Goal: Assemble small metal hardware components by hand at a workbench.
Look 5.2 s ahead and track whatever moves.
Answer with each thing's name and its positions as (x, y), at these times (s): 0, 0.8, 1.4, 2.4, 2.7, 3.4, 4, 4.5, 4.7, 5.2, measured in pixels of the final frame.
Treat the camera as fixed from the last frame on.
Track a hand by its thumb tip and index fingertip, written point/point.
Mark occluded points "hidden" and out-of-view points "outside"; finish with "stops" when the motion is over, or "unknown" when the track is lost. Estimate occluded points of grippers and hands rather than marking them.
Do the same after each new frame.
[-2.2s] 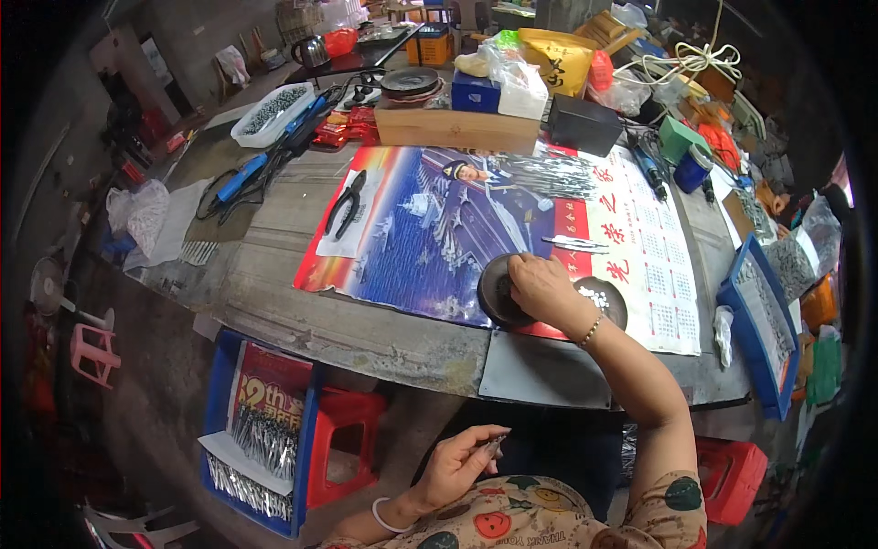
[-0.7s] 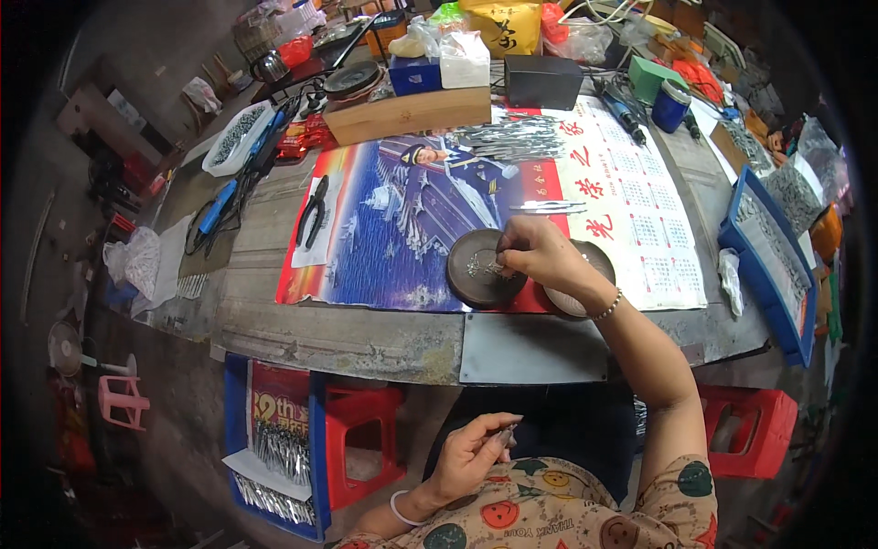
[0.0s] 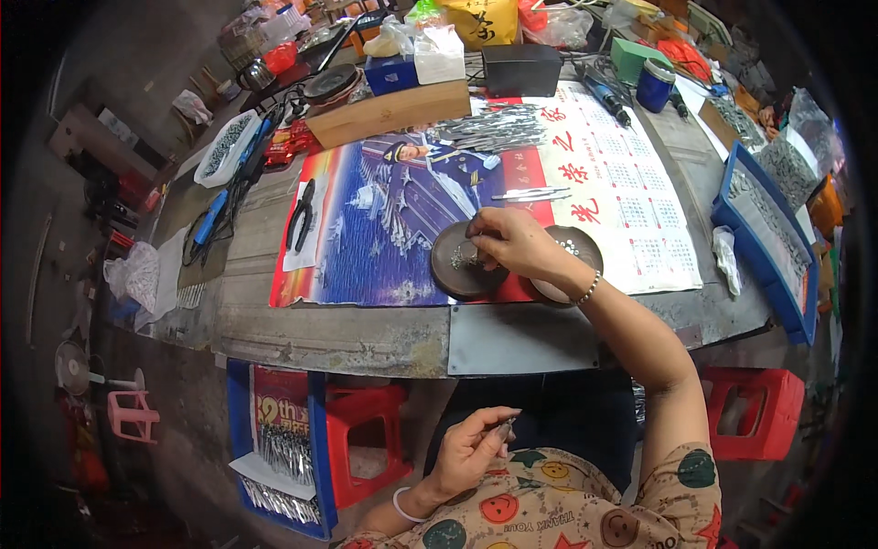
slim silver metal tool piece: (505, 430) (499, 423) (493, 410) (510, 407) (507, 410) (516, 403) (527, 382) (522, 373) (521, 379) (519, 395)
left hand: (501, 430)/(513, 412) (496, 423)/(505, 403) (490, 415)/(496, 397) (496, 417)/(497, 411) (495, 421)/(497, 412) (503, 415)/(507, 400) (516, 401)/(519, 383) (510, 392)/(514, 378) (512, 386)/(516, 371) (509, 402)/(521, 385)
right hand: (480, 242)/(479, 238) (475, 245)/(470, 244) (486, 260)/(486, 263) (513, 397)/(517, 403) (512, 407)/(519, 406) (532, 406)/(534, 395) (541, 388)/(539, 377) (536, 392)/(537, 377) (532, 391)/(532, 373) (609, 296)/(608, 280)

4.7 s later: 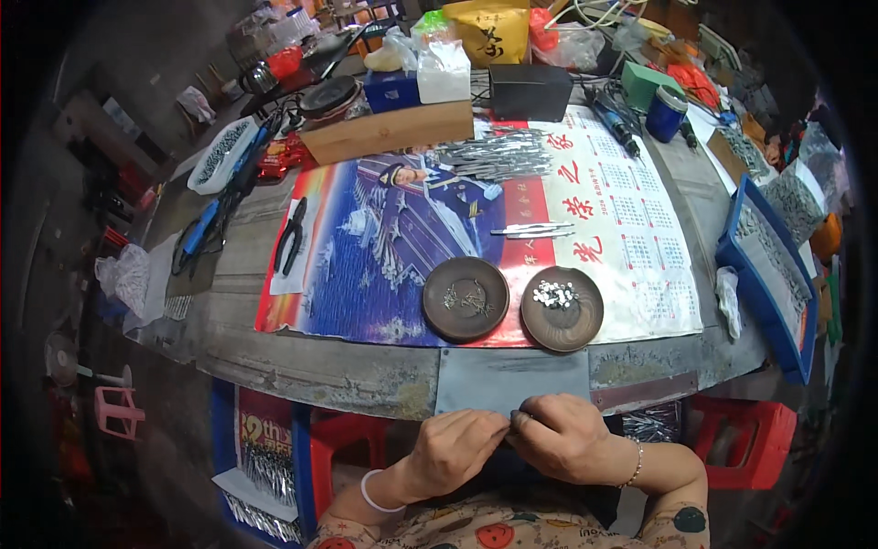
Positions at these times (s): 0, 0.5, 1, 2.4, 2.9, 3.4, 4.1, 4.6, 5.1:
slim silver metal tool piece: (509, 428) (506, 443) (494, 446) (526, 442) (539, 450) (527, 450) (525, 440) (529, 444) (541, 456)
left hand: (499, 433)/(504, 421) (495, 448)/(509, 434) (486, 451)/(496, 436) (517, 455)/(530, 429) (532, 468)/(542, 443) (523, 463)/(527, 449) (522, 463)/(526, 445) (527, 467)/(532, 449) (532, 472)/(543, 449)
right hand: (520, 440)/(521, 423) (606, 342)/(607, 326) (583, 318)/(577, 311) (534, 452)/(540, 444) (543, 454)/(552, 442) (528, 456)/(538, 448) (520, 443)/(534, 443) (524, 447)/(538, 446) (550, 451)/(592, 422)

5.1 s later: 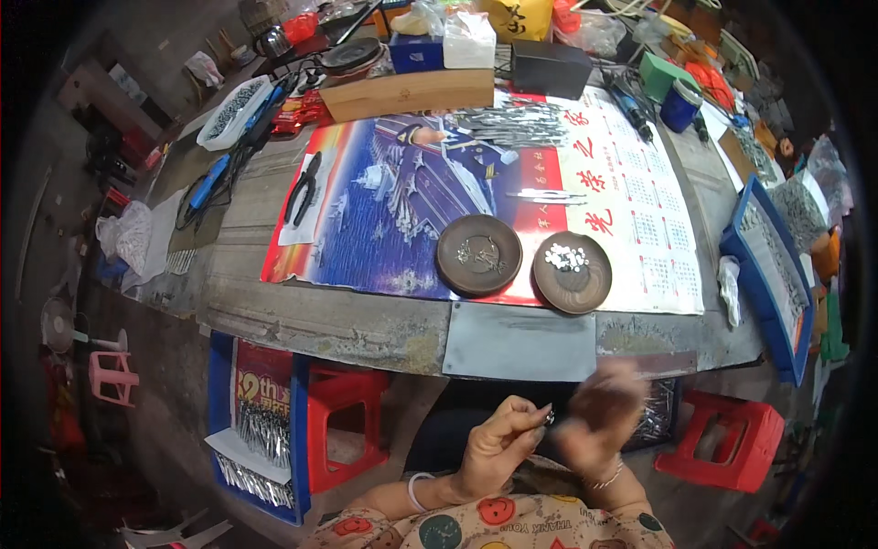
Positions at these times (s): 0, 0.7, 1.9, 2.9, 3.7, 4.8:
slim silver metal tool piece: (547, 419) (538, 417) (539, 327) (519, 357) (540, 410) (525, 397)
left hand: (538, 435)/(550, 411) (531, 438)/(533, 424) (512, 336)/(538, 324) (511, 371)/(525, 342) (527, 428)/(532, 402) (517, 416)/(526, 391)
right hand: (559, 411)/(602, 382) (538, 392)/(583, 356) (500, 430)/(509, 425) (525, 433)/(529, 421) (534, 410)/(543, 408) (524, 404)/(531, 400)

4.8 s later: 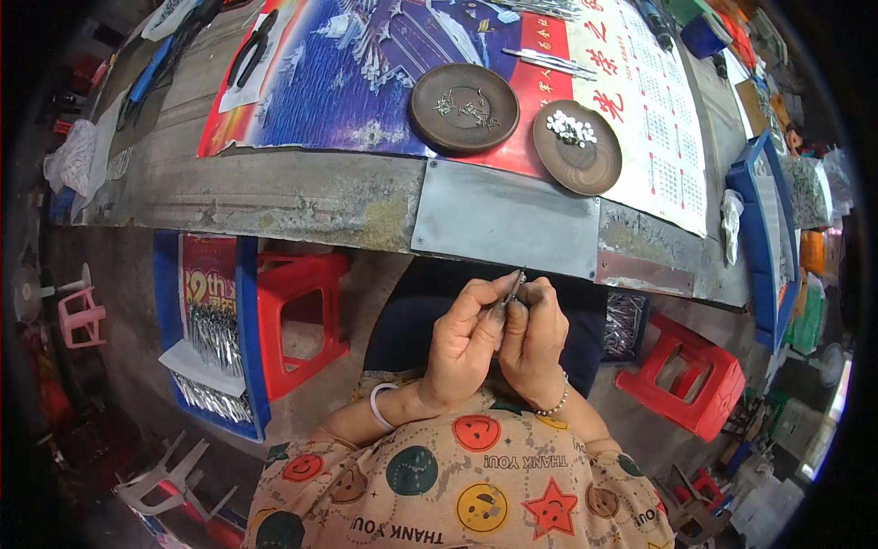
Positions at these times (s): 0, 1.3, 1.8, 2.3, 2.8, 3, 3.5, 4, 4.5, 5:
slim silver metal tool piece: (513, 291) (196, 334) hidden hidden hidden hidden hidden hidden hidden hidden
slim silver metal tool piece: hidden hidden hidden (567, 70) (564, 72) (569, 46) (439, 248) (452, 315) (456, 309) (460, 304)
left hand: (502, 314)/(514, 282) (203, 339)/(201, 333) (319, 203)/(339, 176) (557, 65)/(557, 56) (555, 70)/(548, 59) (565, 53)/(562, 46) (442, 259)/(451, 235) (441, 325)/(453, 311) (449, 315)/(461, 300) (453, 309)/(462, 291)
right hand: (511, 299)/(521, 296) (429, 335)/(442, 312) (429, 343)/(451, 326) (454, 319)/(464, 311) (448, 324)/(459, 313) (444, 329)/(456, 314) (515, 233)/(527, 217) (485, 116)/(488, 104) (489, 101)/(495, 90) (488, 95)/(481, 91)

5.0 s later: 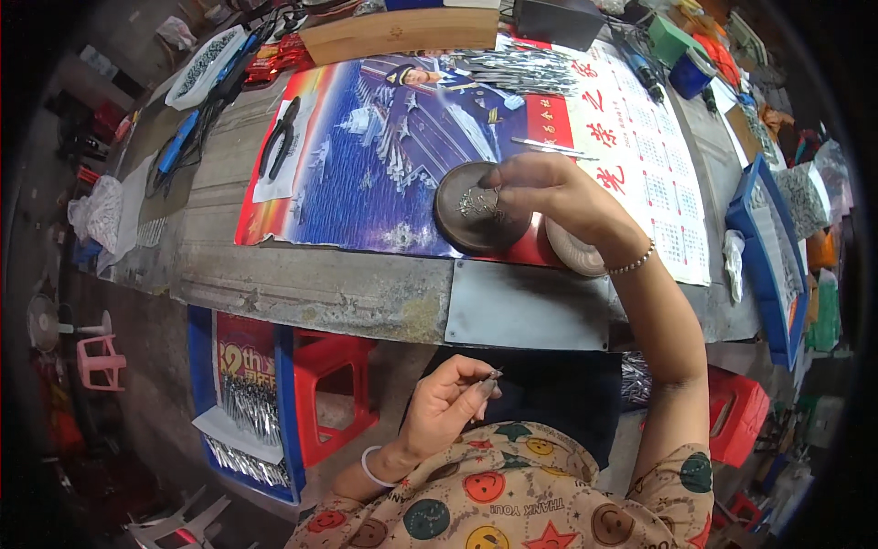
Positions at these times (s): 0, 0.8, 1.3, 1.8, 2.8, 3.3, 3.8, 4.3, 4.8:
slim silver metal tool piece: (490, 383) (525, 376) (528, 378) (522, 377) (538, 359) (541, 340) (524, 361) (519, 346) (532, 355)
left hand: (484, 389)/(492, 372) (503, 384)/(510, 371) (510, 387)/(517, 375) (515, 385)/(518, 370) (523, 370)/(528, 357) (524, 359)/(540, 335) (512, 367)/(529, 350) (513, 355)/(524, 340) (526, 367)/(542, 342)
right hand: (505, 196)/(498, 191) (529, 358)/(530, 366) (531, 370)/(537, 373) (547, 395)/(553, 381) (556, 361)/(562, 349) (552, 372)/(561, 359) (614, 243)/(611, 231) (602, 274)/(606, 269) (574, 376)/(580, 363)

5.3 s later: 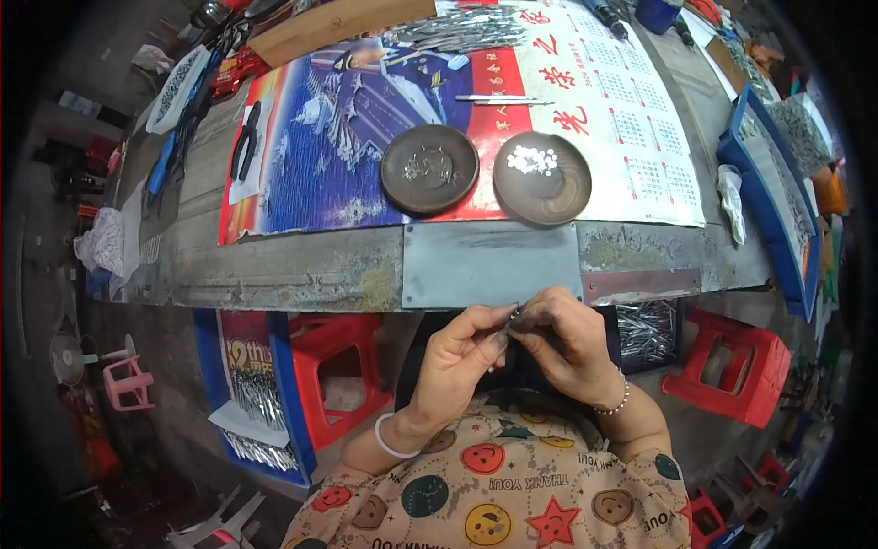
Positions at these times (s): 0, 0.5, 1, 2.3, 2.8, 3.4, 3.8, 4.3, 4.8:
slim silver metal tool piece: (510, 320) (522, 353) (522, 340) (504, 362) (504, 343) (545, 256) (532, 253) (543, 254) (519, 257)
left hand: (501, 339)/(511, 308) (517, 371)/(525, 346) (518, 369)/(518, 344) (500, 383)/(491, 369) (488, 357)/(494, 332) (521, 266)/(542, 252) (504, 264)/(527, 249) (512, 270)/(538, 253) (493, 279)/(518, 258)
right hand: (521, 336)/(523, 326) (525, 357)/(535, 345) (514, 347)/(528, 343) (508, 341)/(564, 291) (548, 333)/(579, 309) (486, 368)/(497, 359) (484, 360)/(486, 341) (483, 368)/(482, 347) (498, 400)/(503, 384)

